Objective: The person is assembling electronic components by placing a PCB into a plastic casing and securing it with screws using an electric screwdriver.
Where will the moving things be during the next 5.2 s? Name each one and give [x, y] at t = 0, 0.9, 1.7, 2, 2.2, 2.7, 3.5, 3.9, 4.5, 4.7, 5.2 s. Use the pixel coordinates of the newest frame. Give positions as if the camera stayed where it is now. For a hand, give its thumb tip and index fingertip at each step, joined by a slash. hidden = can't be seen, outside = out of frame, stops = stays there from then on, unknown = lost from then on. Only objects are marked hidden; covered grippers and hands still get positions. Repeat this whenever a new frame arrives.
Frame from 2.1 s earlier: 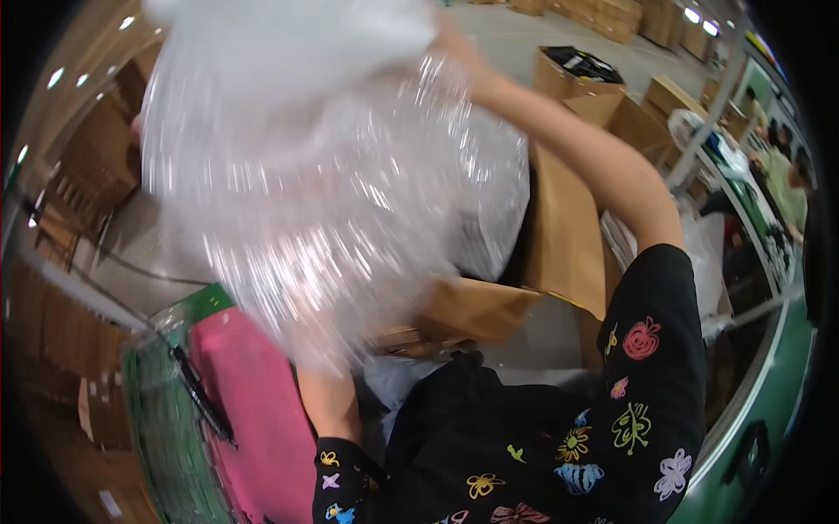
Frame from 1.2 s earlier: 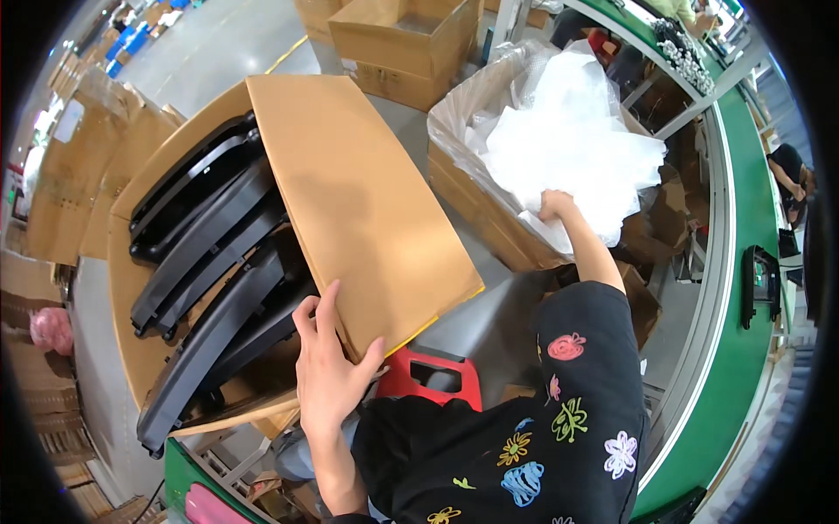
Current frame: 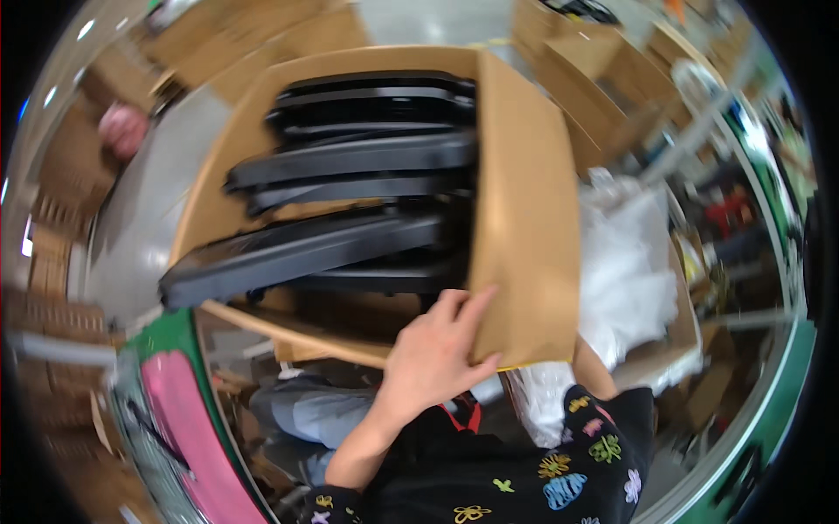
glossy black plastic casing: [308, 252] [310, 167] [189, 443] [231, 479] [231, 475] [233, 485] stops
green circuit board: hidden hidden hidden hidden hidden hidden [184, 522] [205, 516] [223, 498] stops
left hand: [486, 357]/[478, 287] [302, 481]/[285, 494] outside [246, 517]/[228, 517] [228, 506]/[223, 506] [228, 511]/[228, 514] outside outside/[201, 520] [259, 517]/[225, 507] stops
right hand: [527, 337]/[526, 310] [333, 130]/[298, 102] [162, 458]/[148, 442] [192, 501]/[184, 489] [141, 463]/[136, 461] [141, 420]/[131, 422] [174, 510]/[169, 516] [202, 492]/[181, 488] [226, 466]/[201, 472] stops

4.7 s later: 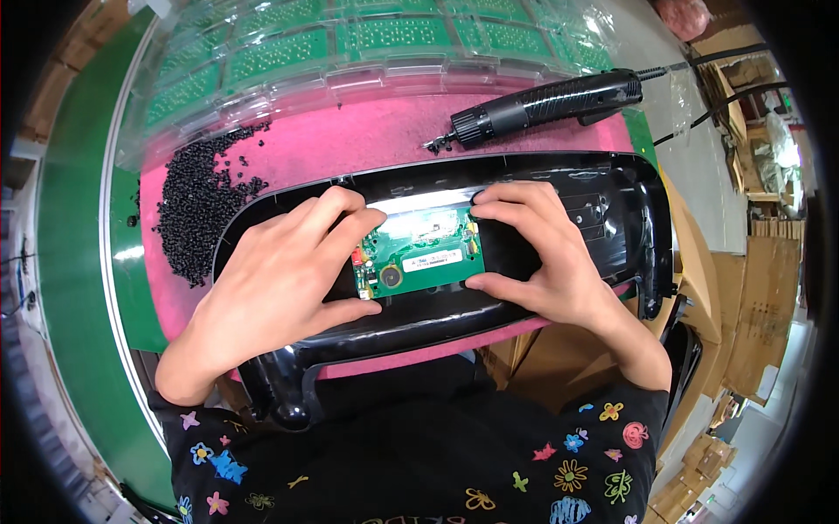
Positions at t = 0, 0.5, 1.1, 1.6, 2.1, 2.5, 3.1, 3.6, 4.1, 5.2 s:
black electric screwdriver: [545, 106] [545, 106] [545, 106] [545, 106] [460, 11] [599, 137] [643, 308] [618, 299] [639, 288] [617, 210]
left hand: [360, 307]/[376, 220] [358, 312]/[373, 222] [364, 300]/[379, 216] [240, 178]/[233, 145] [239, 169]/[239, 158] [312, 187]/[314, 170] [344, 229]/[339, 231] [360, 273]/[356, 248] [334, 225]/[332, 218] [359, 288]/[347, 279]
right hand: [482, 277]/[480, 209] [481, 279]/[479, 210] [488, 278]/[489, 200] [630, 81]/[644, 60] [429, 7]/outside unknown

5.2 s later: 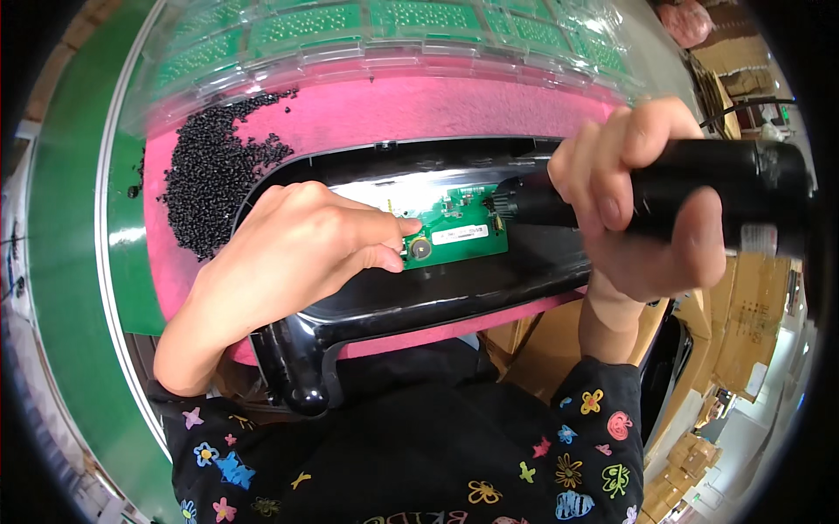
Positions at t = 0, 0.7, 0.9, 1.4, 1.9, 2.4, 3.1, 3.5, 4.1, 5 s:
black electric screwdriver: [642, 190] [624, 272] [616, 267] [615, 233] [602, 200] [582, 167] [644, 308] [623, 336] [587, 298] [612, 321]
left hand: [386, 259]/[375, 250] [398, 231]/[401, 217] [399, 236]/[398, 217] [398, 225]/[385, 196] [377, 170]/[360, 161] [377, 180]/[363, 173] [406, 237]/[418, 221] [408, 250]/[418, 230] [403, 211]/[383, 216] [406, 252]/[409, 227]

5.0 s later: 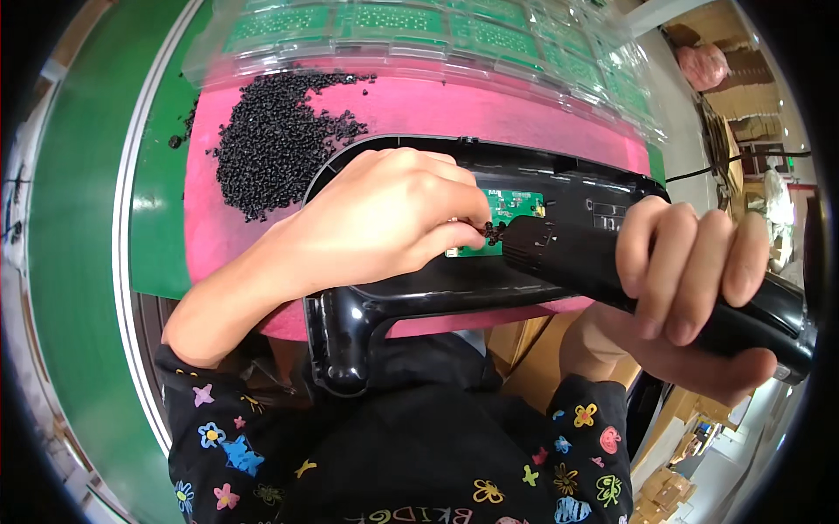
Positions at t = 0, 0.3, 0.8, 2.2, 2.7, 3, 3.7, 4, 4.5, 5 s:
glossy black plastic casing: [488, 231] [488, 231] [488, 231] [91, 133] [61, 195] [49, 254] [57, 279] stops
green circuit board: [496, 223] [496, 223] [496, 223] [49, 122] [44, 190] [46, 224] [58, 285] stops
black electric screwdriver: [653, 282] [657, 287] [666, 265] [590, 119] stops
glossy black plastic casing: hidden hidden hidden [631, 385] [629, 375] [648, 303] [495, 246] [484, 247] [467, 224] [467, 224]
green circuit board: hidden hidden hidden hidden hidden hidden hidden hidden [581, 1] [560, 186]
left hand: [459, 240]/[466, 217] [464, 271]/[494, 189] [404, 181]/[442, 152] [46, 238]/[64, 226] [46, 237]/[47, 226] [57, 229]/[55, 213] [441, 168]/[419, 157] [431, 169]/[413, 157] [424, 107]/[461, 28] [448, 190]/[509, 104]
right hand: [748, 399]/[735, 280] [757, 393]/[755, 287] [729, 311]/[687, 231] [700, 344]/[701, 343] [639, 353]/[640, 353] [609, 351]/[622, 354] [602, 22]/[604, 14] [598, 28]/[592, 12] [607, 25]/outside [614, 193]/[622, 175]

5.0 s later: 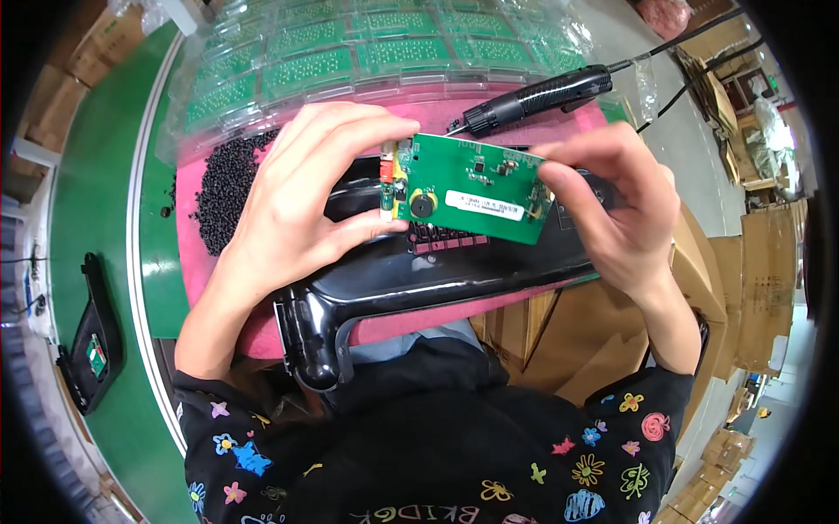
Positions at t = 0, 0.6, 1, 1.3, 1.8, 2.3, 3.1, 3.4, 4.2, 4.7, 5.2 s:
black electric screwdriver: [535, 100] [535, 100] [535, 100] [535, 100] [535, 100] [524, 92] [494, 80] [502, 100] [503, 99] [521, 88] [559, 86]
green circuit board: [468, 187] [437, 238] [430, 242] [425, 239] [441, 230] [437, 213] stops
left hand: [389, 216]/[407, 124] [380, 268]/[397, 198] [369, 270]/[385, 198] [360, 266]/[376, 194] [372, 249]/[381, 189] [279, 169]/[278, 156] [344, 159]/[349, 138] [352, 168]/[357, 146] [368, 165]/[361, 147] [389, 167]/[396, 143] [389, 183]/[386, 171]
right hand: [548, 172]/[552, 151] [491, 258]/[496, 197] [488, 254]/[485, 194] [478, 249]/[474, 190] [491, 249]/[488, 170] [575, 56]/[573, 52] [574, 5]/outside [723, 77]/[657, 21] [712, 99]/[670, 55] [715, 115]/[668, 58] [578, 65]/[542, 54]

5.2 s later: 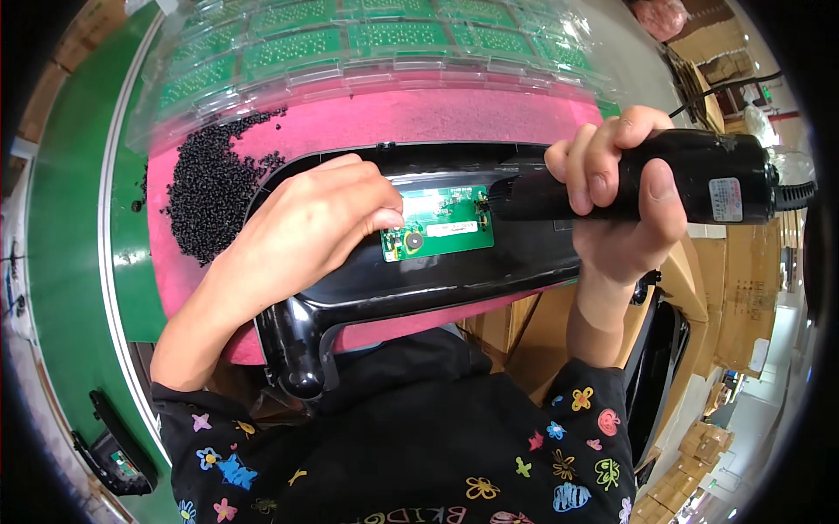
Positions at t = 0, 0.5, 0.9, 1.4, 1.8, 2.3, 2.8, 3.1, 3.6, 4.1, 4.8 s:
black electric screwdriver: [629, 181] [606, 173] [602, 176] [518, 319] [522, 250] [467, 188] [433, 303] [450, 350] [421, 409] [376, 401] [429, 464]
left hand: [388, 225]/[384, 212] [392, 256]/[391, 235] [397, 244]/[393, 222] [391, 259]/[387, 230] [357, 189]/[363, 177] [353, 178]/[336, 175] [359, 217]/[351, 202] [373, 242]/[366, 220] [380, 246]/[377, 231] [372, 223]/[352, 213] [380, 263]/[380, 244]
right hand: [666, 177]/[621, 128] [621, 177]/[574, 131] [670, 186]/[618, 134] [699, 420]/[716, 310] [656, 315]/[584, 166] [415, 185]/[419, 129] [622, 347]/[555, 200] [699, 461]/[713, 334] [593, 474]/[593, 326] [433, 443]/[442, 308] outside/[655, 442]

